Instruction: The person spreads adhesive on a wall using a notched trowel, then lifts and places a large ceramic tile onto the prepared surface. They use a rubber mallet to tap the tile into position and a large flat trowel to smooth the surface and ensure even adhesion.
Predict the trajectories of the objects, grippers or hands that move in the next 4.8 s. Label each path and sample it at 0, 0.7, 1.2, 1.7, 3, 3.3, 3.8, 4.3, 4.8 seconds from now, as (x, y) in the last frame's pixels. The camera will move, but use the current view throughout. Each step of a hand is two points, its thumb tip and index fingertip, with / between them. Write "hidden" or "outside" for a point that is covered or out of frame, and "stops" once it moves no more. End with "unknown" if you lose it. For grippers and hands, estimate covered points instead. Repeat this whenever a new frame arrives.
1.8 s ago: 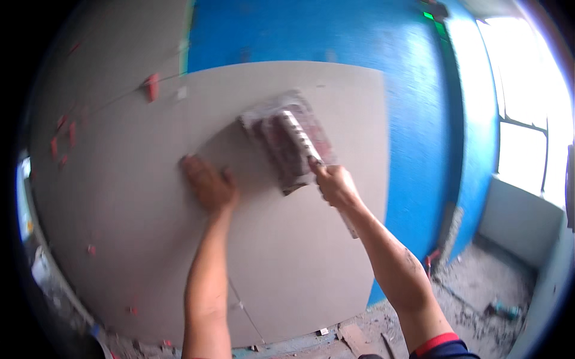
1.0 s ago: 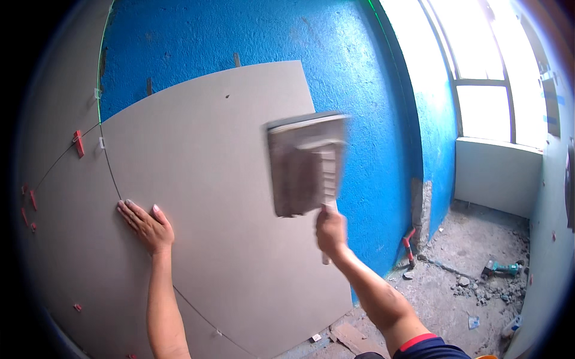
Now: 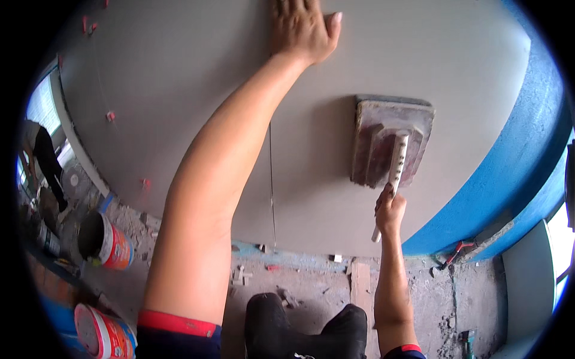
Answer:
rubber tile-beating paddle with white handle: (392, 146) (351, 220) (338, 234) (319, 227) (396, 82) (415, 80) (425, 24) (465, 75) (520, 124)
left hand: (338, 20)/outside (346, 106)/(340, 58) unknown
right hand: (387, 188)/(381, 206) (346, 246)/(345, 257) (330, 262)/(331, 270) (324, 257)/(327, 261) (408, 118)/(401, 149) (451, 127)/(431, 157) (456, 58)/(450, 93) (468, 98)/(455, 123) (504, 171)/(483, 174)

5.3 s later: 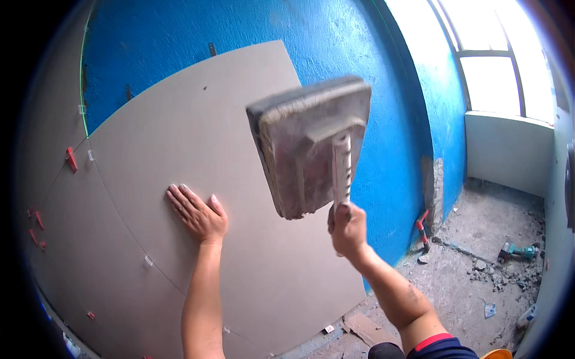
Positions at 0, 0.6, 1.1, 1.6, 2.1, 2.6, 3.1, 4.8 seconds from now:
rubber tile-beating paddle with white handle: (312, 148) (306, 224) (308, 272) (320, 295) (329, 313) (335, 320) (336, 325) (320, 239)
left hand: (211, 196)/(180, 186) (243, 222)/(218, 212) (233, 216)/(213, 204) (214, 206)/(202, 192) (215, 206)/(201, 190) (214, 205)/(205, 189) (208, 209)/(203, 199) (236, 192)/(226, 164)
right hand: (327, 195)/(329, 216) (319, 250)/(320, 263) (325, 300)/(330, 301) (339, 319)/(343, 319) (351, 327)/(353, 323) (350, 321)/(351, 318) (346, 323)/(349, 320) (343, 275)/(341, 276)

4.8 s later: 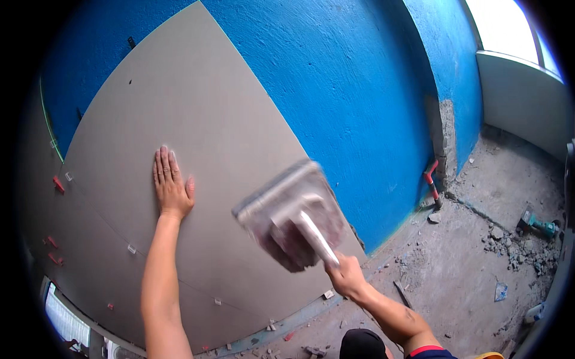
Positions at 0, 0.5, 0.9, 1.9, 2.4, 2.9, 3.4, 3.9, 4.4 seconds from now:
rubber tile-beating paddle with white handle: (293, 218) (282, 202) (284, 198) (151, 167) (138, 163) (165, 180) (229, 235) (264, 255) (346, 273)
left hand: (190, 178)/(170, 153) (160, 197)/(134, 184) (131, 207)/(108, 214) (132, 208)/(113, 211) (132, 208)/(112, 210) (114, 203)/(94, 199) (135, 208)/(116, 196) (145, 213)/(124, 200) (194, 254)/(171, 248)
right hand: (322, 262)/(323, 260) (303, 229)/(309, 235) (311, 219)/(323, 237) (175, 184)/(192, 192) (155, 173)/(181, 181) (182, 201)/(199, 224) (249, 265)/(263, 279) (279, 281)/(294, 285) (366, 285)/(378, 296)

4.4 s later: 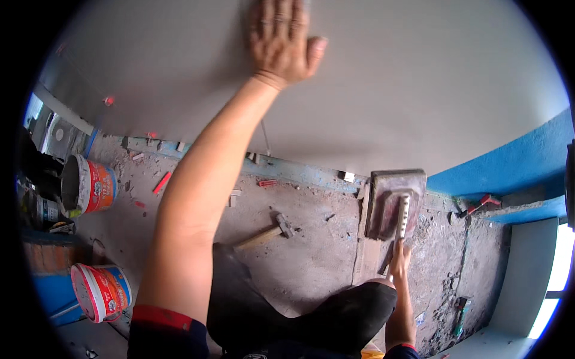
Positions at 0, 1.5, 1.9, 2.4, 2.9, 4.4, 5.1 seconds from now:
rubber tile-beating paddle with white handle: (396, 206) (385, 217) (374, 209) (347, 163) (343, 163) (363, 176) (312, 196)
left hand: (319, 32)/outside (301, 104)/(260, 111) (294, 99)/(253, 108) (286, 89)/(246, 99) (287, 89)/(247, 97) (287, 90)/(246, 90) (282, 79)/(244, 89)
right hand: (403, 236)/(397, 253) (405, 229)/(423, 218) (399, 238)/(415, 232) (366, 195)/(381, 187) (359, 188)/(376, 180) (384, 202)/(402, 193) (338, 214)/(358, 204)

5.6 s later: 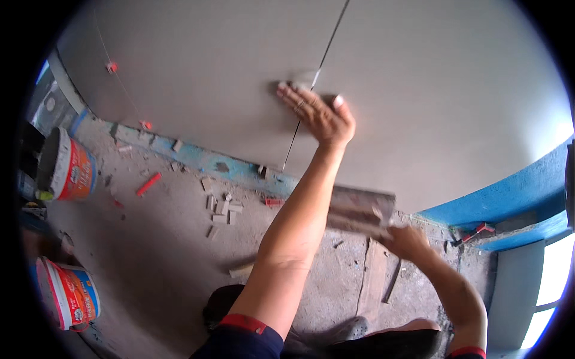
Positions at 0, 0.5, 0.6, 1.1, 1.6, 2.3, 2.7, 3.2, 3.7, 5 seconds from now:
rubber tile-beating paddle with white handle: (358, 212) (384, 266) (386, 259) (380, 236) (374, 242) (379, 254) (392, 217) (390, 232) (395, 202) (420, 144)
left hand: (339, 95)/(290, 85) (405, 150)/(391, 115) (440, 143)/(449, 108) (471, 136)/(499, 124) (470, 133)/(498, 122) (455, 129)/(484, 117) (428, 131)/(454, 116) (426, 129)/(453, 121) (422, 126)/(449, 114) (456, 65)/(487, 49)
right hand: (377, 240)/(391, 237) (383, 298)/(382, 304) (382, 293)/(379, 297) (379, 275)/(375, 274) (375, 281)/(366, 279) (396, 283)/(396, 276) (404, 249)/(408, 251) (401, 246)/(402, 244) (399, 238)/(399, 236) (413, 189)/(404, 191)

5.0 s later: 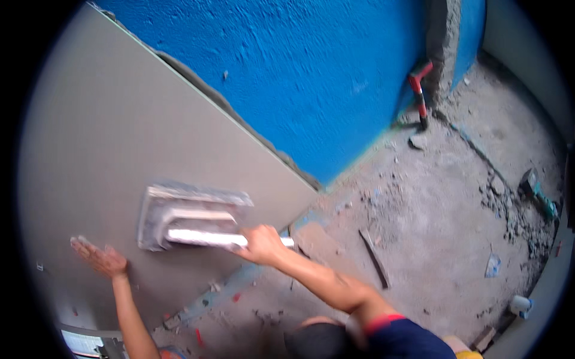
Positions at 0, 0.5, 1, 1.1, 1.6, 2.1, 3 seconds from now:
rubber tile-beating paddle with white handle: (196, 220) (209, 198) (217, 224) (236, 249) (220, 254) (239, 252) (218, 223)
left hand: (105, 244)/(79, 238) (106, 241)/(80, 235) (108, 242)/(82, 234) (106, 246)/(81, 235) (97, 252)/(74, 241) (105, 257)/(79, 244) (99, 257)/(80, 261)
right hand: (233, 248)/(247, 240) (246, 248)/(259, 236) (261, 252)/(270, 242) (270, 270)/(277, 259) (251, 273)/(264, 262) (264, 264)/(273, 251) (270, 270)/(278, 265)

